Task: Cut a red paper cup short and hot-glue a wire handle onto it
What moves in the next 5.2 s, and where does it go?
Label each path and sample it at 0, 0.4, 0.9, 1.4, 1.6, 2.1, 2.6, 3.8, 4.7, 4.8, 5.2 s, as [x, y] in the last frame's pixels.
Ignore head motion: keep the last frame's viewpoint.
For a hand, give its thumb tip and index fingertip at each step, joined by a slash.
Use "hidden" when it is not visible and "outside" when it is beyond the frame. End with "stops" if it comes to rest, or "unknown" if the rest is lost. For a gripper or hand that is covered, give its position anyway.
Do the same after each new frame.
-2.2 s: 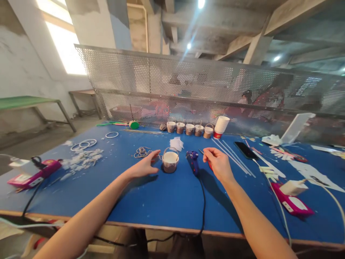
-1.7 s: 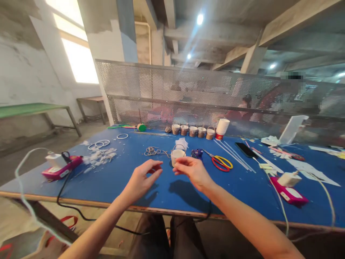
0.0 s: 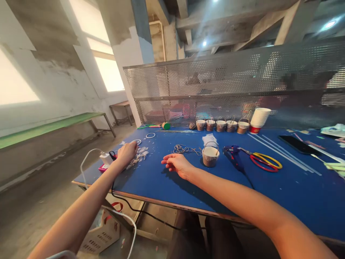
short brown-wrapped cup with handle: [210, 156] [210, 156] [210, 156] [209, 153] [209, 154] [210, 153] [212, 153] [213, 151] [212, 146] [212, 144] [207, 149]
left hand: [137, 149]/[138, 151] [170, 141]/[171, 140] [208, 137]/[207, 141] [210, 140]/[210, 144] [209, 141]/[209, 145] [210, 141]/[210, 146] [209, 139]/[209, 142] [209, 138]/[208, 140] [190, 134]/[191, 133] [190, 134]/[191, 132] [193, 125]/[192, 122]
right hand: [165, 163]/[164, 160] [205, 153]/[203, 154] [222, 141]/[218, 142] [214, 145]/[211, 146] [214, 146]/[211, 147] [214, 146]/[212, 146] [216, 145]/[210, 142] [220, 143]/[214, 138] [219, 150]/[213, 153] [220, 149]/[213, 151] [214, 154]/[209, 157]

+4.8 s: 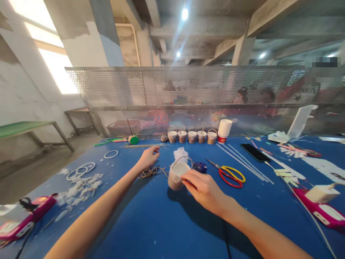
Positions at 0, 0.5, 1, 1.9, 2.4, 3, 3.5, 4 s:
short brown-wrapped cup with handle: [178, 175] [173, 178] [173, 179] [156, 134] [159, 137] [158, 137] [155, 137] [155, 137]
ball of twine: [164, 138] [164, 135] [161, 141] [145, 139] [146, 138] [148, 137] [150, 140] [165, 127]
left hand: [159, 153]/[160, 150] [166, 139]/[164, 136] [163, 142]/[162, 140] [150, 142]/[148, 139] [151, 140]/[149, 137] [153, 139]/[150, 136] [153, 139]/[151, 140] [154, 149]/[155, 147]
right hand: [186, 180]/[179, 183] [181, 185]/[176, 189] [181, 185]/[177, 191] [154, 136]/[157, 132] [157, 139]/[158, 136] [154, 136]/[156, 134] [149, 139]/[151, 138] [164, 120]/[166, 121]

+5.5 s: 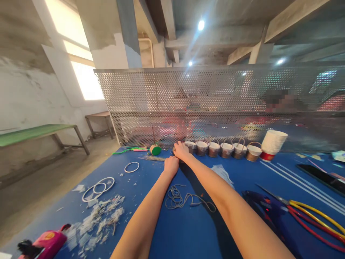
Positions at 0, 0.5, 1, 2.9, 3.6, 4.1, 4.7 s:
green-topped spool: [155, 150] [154, 151] [153, 152] [131, 153] [131, 150] stops
right hand: [171, 149]/[172, 146] [152, 150]/[153, 147] [152, 150]/[154, 147] [132, 154]/[134, 152] [126, 163]/[128, 159] [156, 136]/[158, 133] [182, 142]/[183, 140]

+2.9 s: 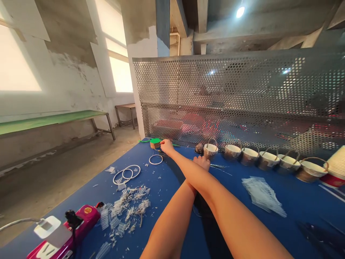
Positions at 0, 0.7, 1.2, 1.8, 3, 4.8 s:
short brown-wrapped cup with handle: [210, 151] [210, 151] [210, 151] [212, 149] [217, 144] [217, 144]
right hand: [156, 144]/[158, 142] [150, 151]/[151, 148] [184, 129]/[185, 126] [210, 140]/[211, 137] [250, 131]/[248, 129] outside

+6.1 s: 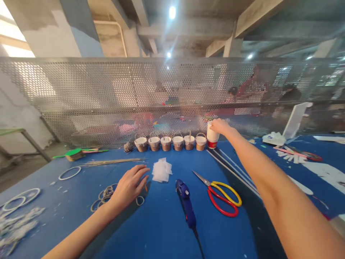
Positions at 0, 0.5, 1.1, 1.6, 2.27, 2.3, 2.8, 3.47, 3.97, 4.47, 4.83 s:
red paper cup: [213, 128] [198, 150] [148, 220] [132, 205] [141, 217] [142, 216] [141, 213] [143, 215] [147, 218] [150, 220] [149, 221]
pile of translucent white squares: [162, 170] [162, 170] [162, 170] [162, 170] [191, 155] [193, 157] [196, 159] stops
blue hot glue gun: [185, 201] [185, 201] [185, 201] [185, 201] [185, 201] [185, 201] [185, 201] [190, 175] [185, 180] [183, 187] [183, 187]
red and yellow scissors: [221, 196] [221, 196] [221, 196] [221, 196] [221, 196] [221, 196] [221, 196] [221, 196] [221, 196] [216, 194] [215, 193]
left hand: [146, 176]/[150, 171] [149, 177]/[152, 172] outside/[137, 190] [135, 216]/[133, 195] [142, 230]/[140, 201] [142, 230]/[139, 201] [143, 225]/[139, 200] [143, 229]/[140, 201] [144, 236]/[143, 204] [144, 244]/[146, 209] [145, 245]/[148, 213]

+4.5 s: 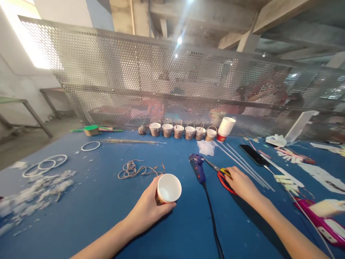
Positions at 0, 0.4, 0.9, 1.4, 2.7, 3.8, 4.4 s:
red paper cup: [169, 189] [168, 190] [167, 186] [168, 187] [162, 191] stops
red and yellow scissors: [224, 176] [223, 175] [230, 173] [222, 176] stops
left hand: [171, 202]/[169, 179] [172, 203]/[170, 182] [173, 198]/[169, 175] [172, 204]/[167, 173] [156, 130]/[154, 129] [149, 129]/[151, 129] [149, 129]/[152, 129]

